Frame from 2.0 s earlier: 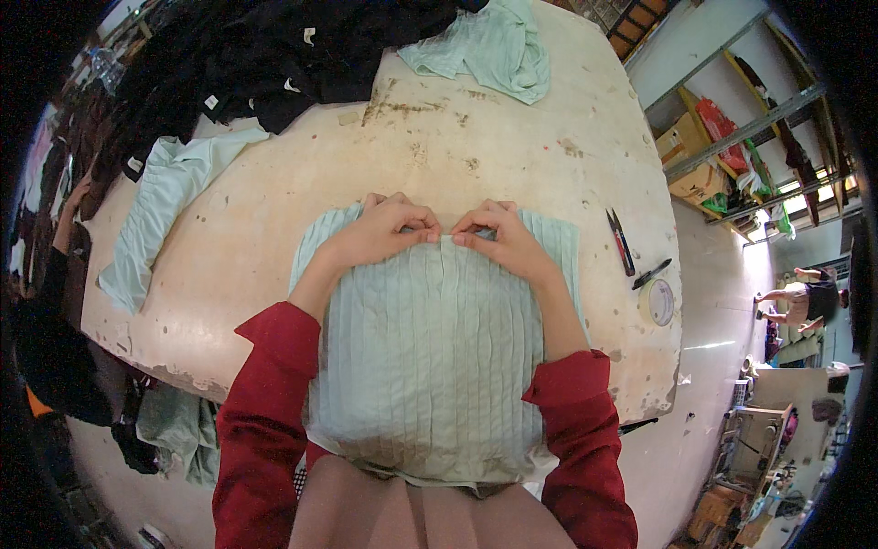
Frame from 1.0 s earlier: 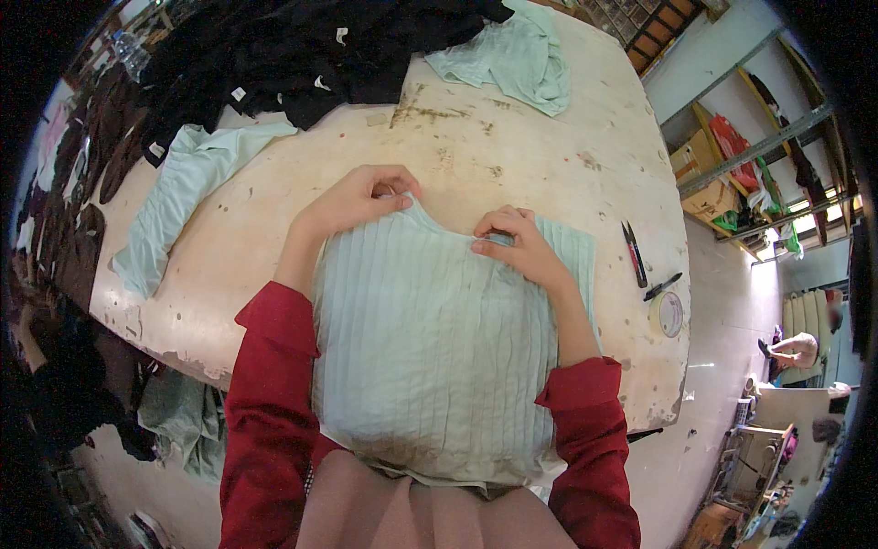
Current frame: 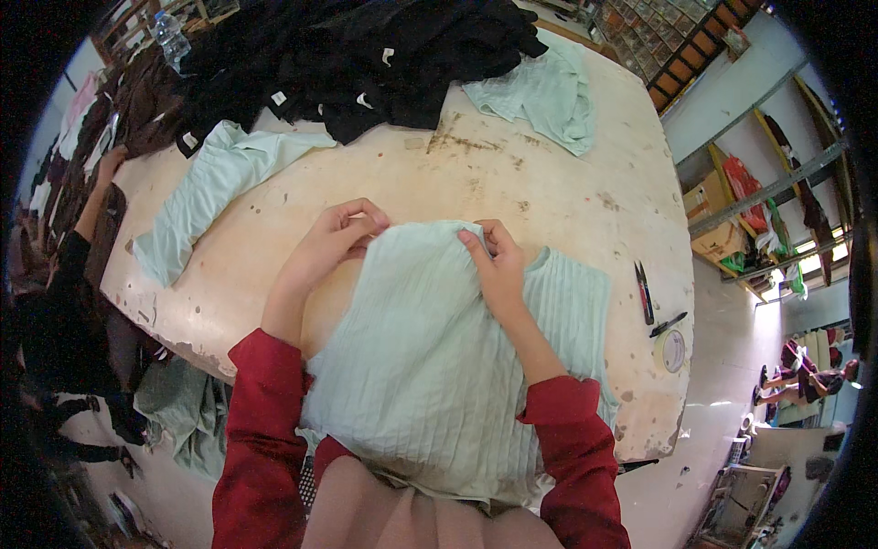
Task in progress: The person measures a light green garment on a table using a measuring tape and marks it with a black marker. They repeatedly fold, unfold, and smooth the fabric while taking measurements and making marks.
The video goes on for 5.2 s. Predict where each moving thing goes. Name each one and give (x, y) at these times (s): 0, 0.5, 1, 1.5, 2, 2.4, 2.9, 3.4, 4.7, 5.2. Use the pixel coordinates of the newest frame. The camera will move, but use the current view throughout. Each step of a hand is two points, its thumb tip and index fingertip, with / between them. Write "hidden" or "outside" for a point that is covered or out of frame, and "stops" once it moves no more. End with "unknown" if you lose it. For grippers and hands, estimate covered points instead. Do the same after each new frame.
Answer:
light green pleated garment: (436, 364) (438, 365) (432, 361) (432, 361) (434, 362) (435, 367) (415, 373) (453, 376) outside (484, 301)
left hand: (391, 231)/(392, 224) (407, 231)/(407, 225) (395, 227)/(395, 205) (398, 230)/(396, 201) (411, 234)/(401, 200) (424, 243)/(412, 207) (315, 352)/(317, 359) (362, 349)/(357, 309) unknown
right hand: (468, 229)/(472, 237) (476, 229)/(483, 236) (481, 233)/(489, 228) (480, 235)/(488, 227) (478, 233)/(486, 226) (475, 233)/(483, 226) (479, 221)/(488, 213) (531, 273)/(544, 236) unknown

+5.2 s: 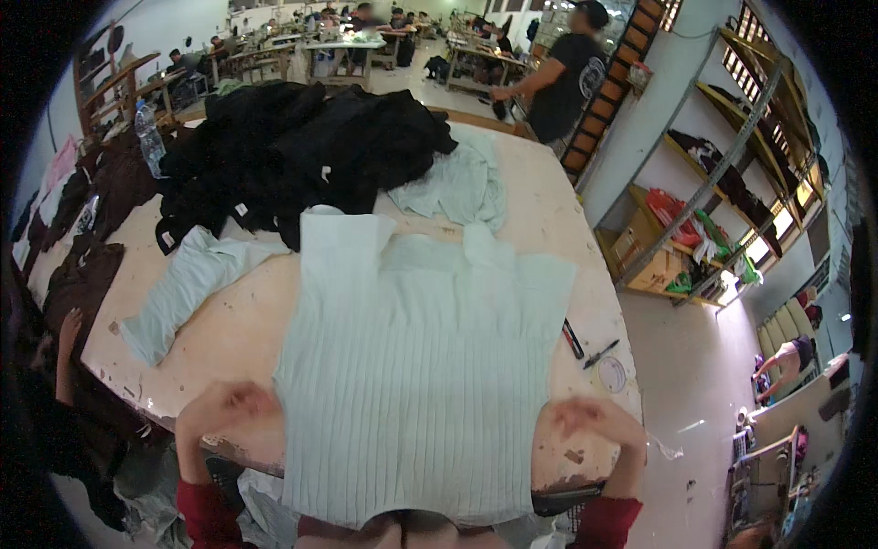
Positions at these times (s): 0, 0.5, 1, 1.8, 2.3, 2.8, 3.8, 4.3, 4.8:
light green pleated garment: (418, 364) (411, 381) (410, 371) (399, 378) (390, 378) (400, 367) (404, 346) stops
left hand: (256, 397)/(263, 393) (291, 286)/(306, 284) (251, 334)/(241, 337) (239, 369)/(249, 369) (248, 373)/(247, 371) (271, 376)/(266, 367) (285, 324)/(282, 299) (320, 406)/(304, 369) (314, 411)/(307, 379)
right hand: (569, 416)/(557, 408) (551, 323)/(563, 318) (575, 349)/(569, 361) (552, 382)/(551, 389) (562, 376)/(556, 389) (555, 374)/(560, 379) (551, 345)/(547, 346) (451, 445)/(473, 403) (551, 420)/(541, 414)

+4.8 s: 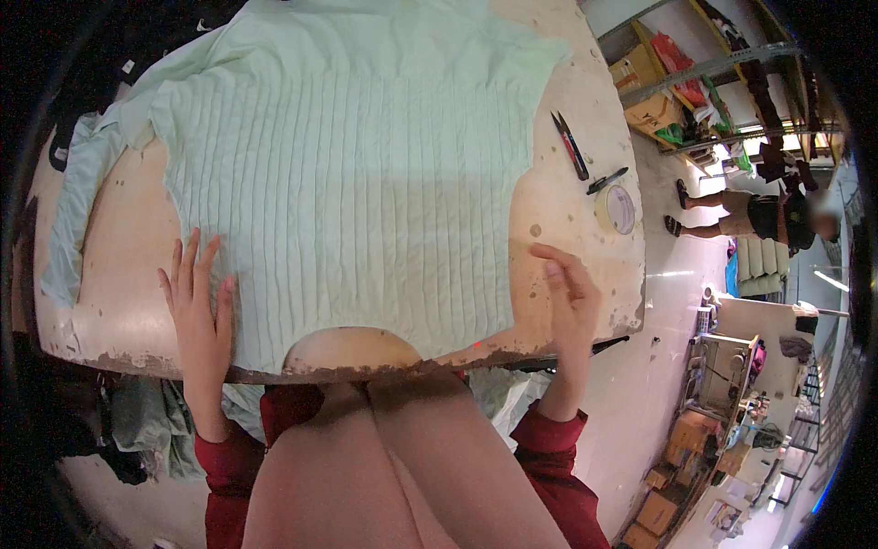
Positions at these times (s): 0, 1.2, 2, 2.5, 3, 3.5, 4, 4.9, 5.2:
multicolored measuring tape: hidden hidden hidden hidden hidden hidden (282, 437) (231, 186) (305, 242)
left hand: (228, 280)/(212, 239) (484, 338)/(500, 310) (325, 349)/(330, 301) (324, 351)/(320, 293) (320, 347)/(317, 296) (297, 379)/(290, 355) (283, 457)/(280, 431) (208, 190)/(214, 195) (160, 190)/(164, 185)
right hand: (548, 263)/(534, 252) (516, 307)/(509, 313) (455, 328)/(452, 314) (438, 342)/(429, 323) (428, 337)/(426, 316) (431, 331)/(431, 317) (331, 457)/(313, 419) (258, 169)/(262, 128) (193, 146)/(199, 147)

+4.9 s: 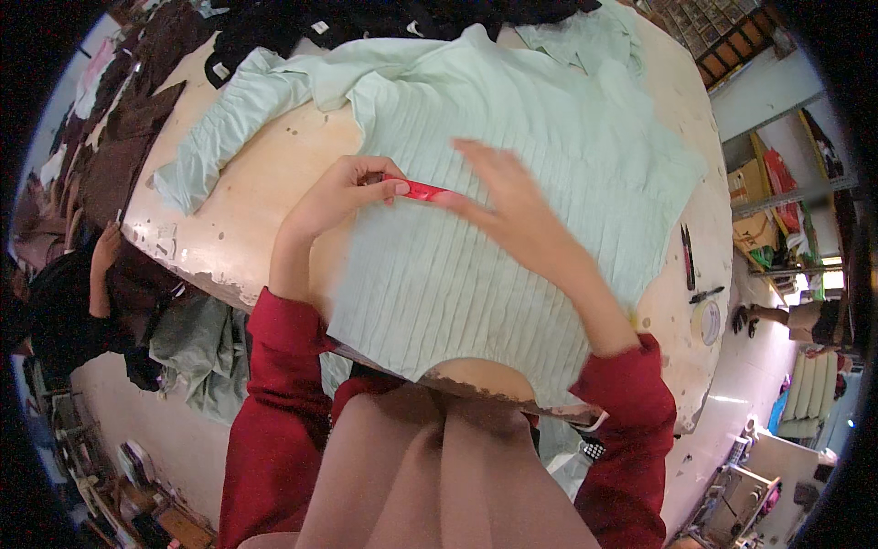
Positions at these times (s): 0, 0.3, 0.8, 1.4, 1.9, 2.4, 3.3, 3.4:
multicolored measuring tape: (423, 192) (472, 267) (457, 271) (475, 200) (578, 237) (571, 239) stops
left hand: (396, 185)/(396, 192) (337, 161)/(336, 158) (346, 178)/(342, 170) (343, 173)/(339, 173) (325, 168)/(321, 169) (322, 166)/(315, 170) (312, 167)/(303, 169) (312, 167)/(304, 169)
right hand: (461, 191)/(469, 156) (396, 140)/(395, 142) (382, 174)/(386, 179) (495, 205)/(496, 214) (655, 263)/(654, 258) (643, 266)/(643, 263) (643, 241)/(636, 246) (643, 238)/(636, 243)

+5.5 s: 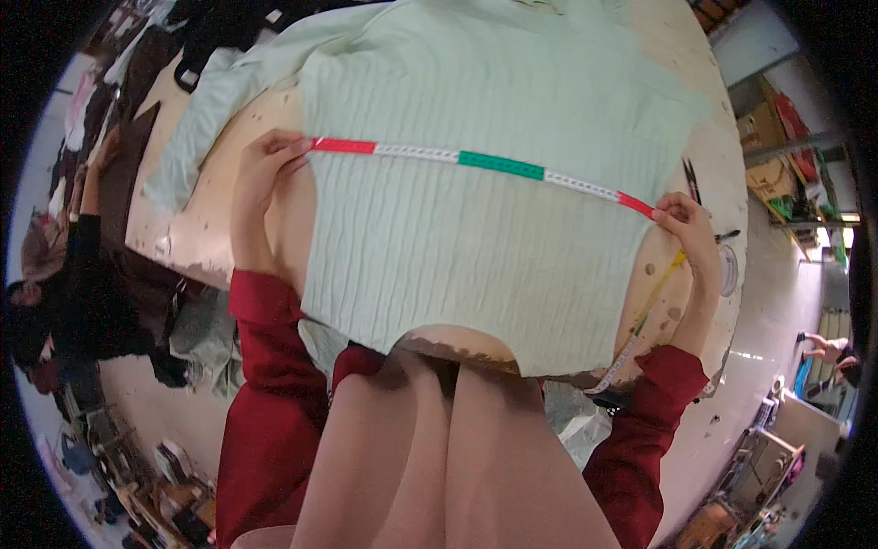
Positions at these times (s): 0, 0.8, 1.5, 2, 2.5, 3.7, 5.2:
light green pleated garment: (487, 158) (469, 147) (426, 189) (503, 176) (492, 189) (487, 187) (482, 176)
multicolored measuring tape: (549, 176) (531, 270) (550, 235) (635, 310) (664, 299) (285, 151) (301, 189)
left hand: (301, 143)/(301, 141) (453, 239)/(443, 196) (324, 158)/(316, 120) (469, 87)/(478, 56) (340, 190)/(332, 149) (264, 210)/(263, 192) (287, 209)/(273, 196)
right hand: (652, 208)/(654, 204) (529, 280)/(516, 263) (489, 115)/(475, 89) (690, 193)/(677, 186) (658, 274)/(660, 287) (297, 140)/(318, 139) (297, 182)/(297, 186)

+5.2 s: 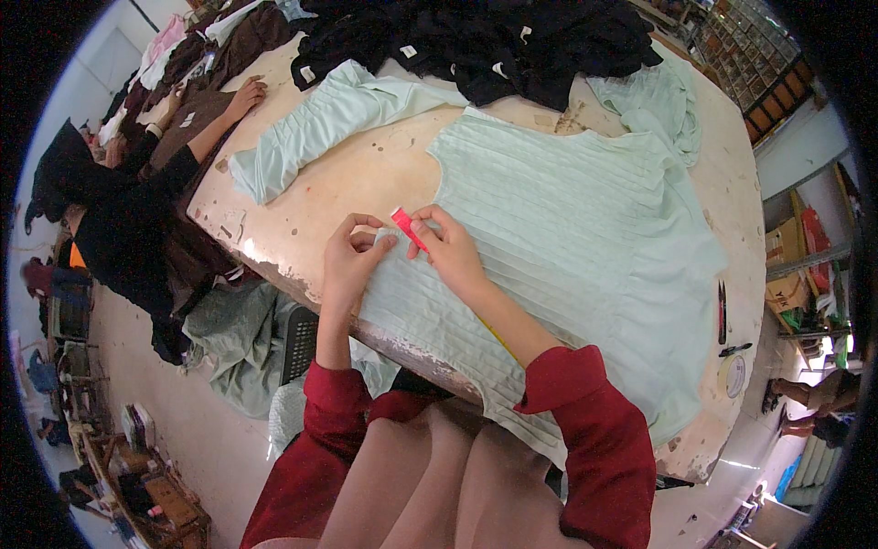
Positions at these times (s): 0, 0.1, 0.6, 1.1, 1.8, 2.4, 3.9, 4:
multicolored measuring tape: (412, 231) (401, 240) (482, 323) (602, 350) (600, 335) (595, 353) (555, 334) (558, 334)
left hand: (391, 244)/(379, 225) (391, 244)/(379, 226) (369, 237)/(370, 230) (350, 230)/(350, 225) (350, 226)/(348, 221) (348, 228)/(350, 222) (365, 233)/(363, 226) (362, 232)/(361, 228)
right hand: (412, 223)/(407, 226) (406, 230)/(402, 234) (418, 269)/(423, 258) (694, 399)/(692, 394) (684, 378)/(687, 385) (694, 380)/(700, 380) (691, 408)/(690, 403) (689, 405)/(690, 398)

